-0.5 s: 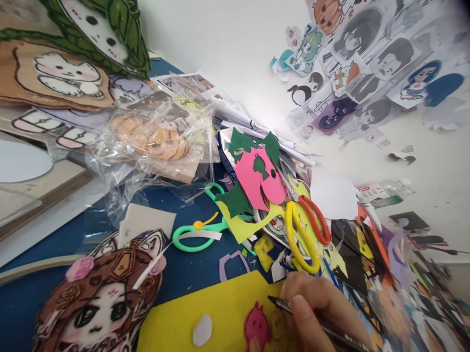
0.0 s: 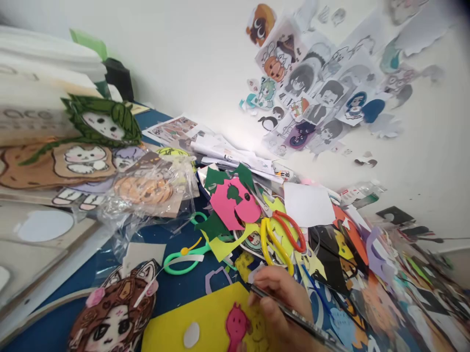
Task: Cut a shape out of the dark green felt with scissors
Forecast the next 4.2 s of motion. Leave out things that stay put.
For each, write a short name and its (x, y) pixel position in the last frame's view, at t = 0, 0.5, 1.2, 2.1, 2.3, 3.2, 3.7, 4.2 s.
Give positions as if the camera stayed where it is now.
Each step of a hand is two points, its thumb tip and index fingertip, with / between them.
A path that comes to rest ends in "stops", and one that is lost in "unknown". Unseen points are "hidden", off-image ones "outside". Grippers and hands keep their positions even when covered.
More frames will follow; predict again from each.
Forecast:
black pen: (294, 316) (299, 312) (302, 330) (300, 347) (298, 350) (301, 347) (352, 333) (355, 338)
small pink felt figure: hidden (244, 328) outside outside outside (241, 351) outside (242, 344)
right hand: (262, 302)/(252, 283) (259, 291)/(250, 282) (257, 328)/outside (256, 339)/outside (254, 338)/outside (253, 338)/outside (309, 295)/(316, 327) (317, 297)/(318, 321)

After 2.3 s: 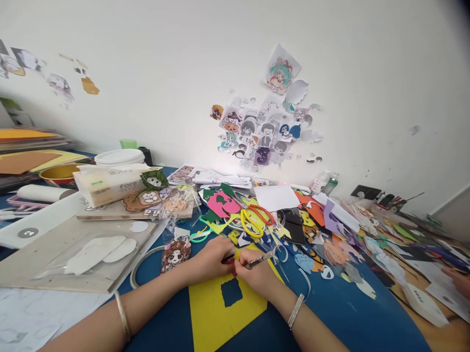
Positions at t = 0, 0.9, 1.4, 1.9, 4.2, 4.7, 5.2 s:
black pen: (259, 259) (261, 258) (283, 244) (283, 245) hidden (248, 231) (247, 232)
small pink felt figure: (232, 266) (233, 266) (229, 268) (230, 257) (211, 230) (222, 213) (201, 212)
left hand: (233, 263)/(226, 260) (233, 265)/(226, 261) (230, 263)/(223, 257) (221, 261)/(219, 252) (205, 223)/(204, 225) (224, 205)/(219, 207) (194, 203)/(194, 206)
right hand: (238, 260)/(248, 266) (238, 260)/(248, 267) (261, 233)/(267, 248) (261, 231)/(267, 244) unknown

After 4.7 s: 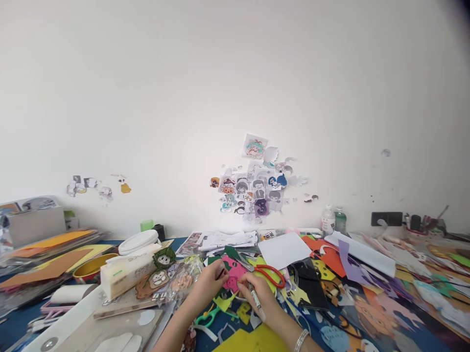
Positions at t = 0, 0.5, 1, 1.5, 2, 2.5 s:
black pen: (256, 301) (257, 304) (254, 311) (252, 317) (251, 324) (250, 325)
small pink felt figure: (228, 283) (208, 285) (179, 272) (166, 264) (171, 268) (176, 268)
left hand: (228, 273)/(224, 276) (201, 277)/(202, 280) (175, 269)/(183, 270) (160, 268)/(165, 267) (182, 277)/(184, 264) (187, 277)/(192, 263)
right hand: (239, 285)/(238, 293) (240, 287)/(241, 297) (240, 298)/(238, 303) (243, 305)/(238, 309) (244, 313)/(235, 316) (243, 313)/(234, 316)

